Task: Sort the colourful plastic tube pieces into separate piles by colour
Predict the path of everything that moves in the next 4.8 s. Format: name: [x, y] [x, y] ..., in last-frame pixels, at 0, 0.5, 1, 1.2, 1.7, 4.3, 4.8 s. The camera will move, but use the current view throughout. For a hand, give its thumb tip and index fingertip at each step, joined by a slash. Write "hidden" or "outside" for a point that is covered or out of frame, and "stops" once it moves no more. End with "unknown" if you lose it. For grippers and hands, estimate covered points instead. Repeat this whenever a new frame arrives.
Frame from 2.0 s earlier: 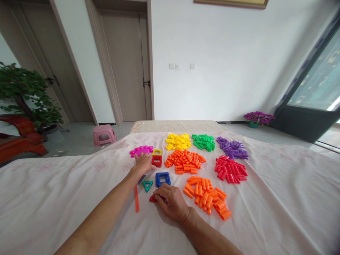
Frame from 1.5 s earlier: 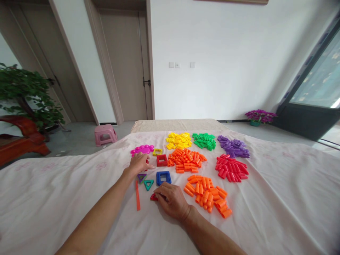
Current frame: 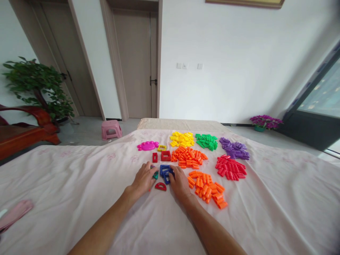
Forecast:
pink paw-shaped scoop: [148, 146] [148, 146] [148, 146] [148, 146] [148, 146] [149, 143] [179, 177]
small blue rectangular tile: [168, 174] [165, 166] [165, 169] [165, 169] [170, 165] stops
left hand: [154, 178]/[159, 172] [155, 178]/[160, 174] [157, 178]/[160, 176] [156, 177]/[160, 175] [124, 175]/[127, 170] [145, 146]/[141, 146] [175, 193]/[175, 198]
right hand: [172, 174]/[169, 167] [171, 162]/[170, 160] [170, 166]/[169, 163] [171, 166]/[170, 161] [178, 186]/[171, 181] [176, 189]/[172, 193] [180, 185]/[176, 184]

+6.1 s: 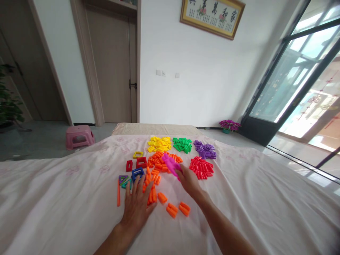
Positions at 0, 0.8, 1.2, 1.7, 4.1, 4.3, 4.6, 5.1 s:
pink paw-shaped scoop: [171, 164] [155, 166] [203, 152] [185, 162] [173, 151] [185, 138] [189, 137] [191, 137]
pile of light orange tube pieces: [155, 186] [146, 198] [132, 195] stops
pile of dark orange tube pieces: [161, 161] [156, 180] [145, 176] stops
pile of red tube pieces: [201, 168] [201, 168] [201, 168] [183, 174] [173, 185] stops
pile of green tube pieces: [182, 145] [182, 145] [182, 145] [182, 145] [174, 160] [174, 163] stops
left hand: [153, 200]/[152, 183] [133, 181]/[129, 172] [131, 181]/[129, 173] [161, 225]/[168, 205] unknown
right hand: [177, 170]/[175, 169] [162, 170]/[161, 170] [207, 157]/[206, 155] [191, 168]/[189, 168] [182, 154]/[178, 151] [191, 143]/[189, 140] [193, 141]/[192, 140] [195, 141]/[195, 139]

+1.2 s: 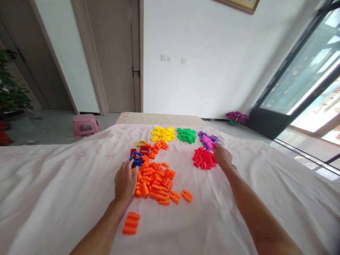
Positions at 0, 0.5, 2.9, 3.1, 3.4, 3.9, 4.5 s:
pink paw-shaped scoop: [208, 143] [189, 152] [177, 142] [190, 128] [194, 128] [197, 128] [188, 133]
pile of red tube pieces: [204, 159] [187, 164] [176, 173] stops
pile of green tube pieces: [186, 135] [186, 135] [178, 150] [177, 153] stops
left hand: [135, 168]/[133, 160] [164, 210]/[172, 192] unknown
right hand: [212, 148]/[212, 146] [195, 158]/[193, 158] [186, 144]/[182, 141] [196, 134]/[194, 130] [198, 131]/[197, 130] [201, 132]/[200, 130] [195, 136]/[192, 133]

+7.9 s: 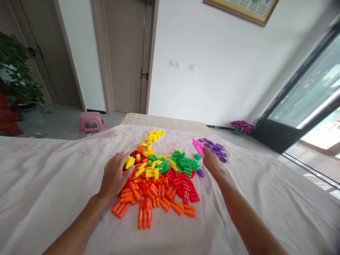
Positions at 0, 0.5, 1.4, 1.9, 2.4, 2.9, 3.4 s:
pink paw-shaped scoop: [199, 147] [183, 158] [178, 166] [174, 172] [171, 132] [164, 130] [157, 128]
pile of light orange tube pieces: [141, 195] [128, 186] [118, 190] [118, 184] hidden hidden hidden
pile of red tube pieces: [182, 184] [179, 189] [176, 195] [170, 190] [159, 192] stops
pile of green tube pieces: [182, 163] [172, 162] [152, 170] [156, 159] [152, 163] stops
pile of yellow tube pieces: [146, 161] [146, 161] [146, 161] [146, 161] [146, 161] [141, 153] [137, 147]
left hand: [131, 167]/[131, 156] [149, 198]/[156, 183] [168, 222]/[175, 202] [164, 188]/[163, 185] [106, 158]/[110, 158] [105, 162]/[109, 162] [105, 161]/[109, 162]
right hand: [205, 156]/[202, 150] [191, 167]/[188, 165] unknown

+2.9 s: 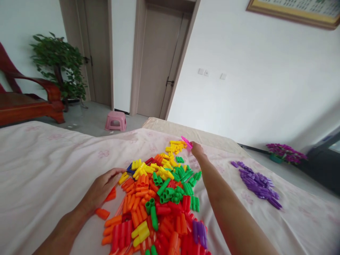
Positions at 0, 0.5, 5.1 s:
pink paw-shaped scoop: [189, 143] [181, 139] [215, 182]
pile of purple tube pieces: [258, 184] [258, 184] [221, 202]

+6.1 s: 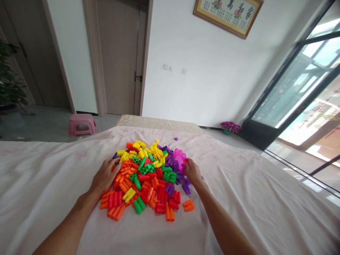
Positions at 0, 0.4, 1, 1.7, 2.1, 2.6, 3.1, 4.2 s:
pink paw-shaped scoop: [180, 159] [166, 158] [154, 147] [167, 160] [172, 165] [178, 141] [176, 136] [162, 156]
pile of purple tube pieces: [175, 169] [167, 164] hidden hidden hidden hidden hidden hidden
left hand: [119, 164]/[120, 160] [131, 165]/[129, 156] [145, 147]/[145, 141] [132, 205]/[133, 174] [145, 185]/[144, 165] [129, 161]/[128, 154] [116, 164]/[115, 157] [146, 173]/[142, 153]
right hand: [187, 164]/[184, 162] [172, 165]/[169, 166] [164, 154]/[161, 149] unknown

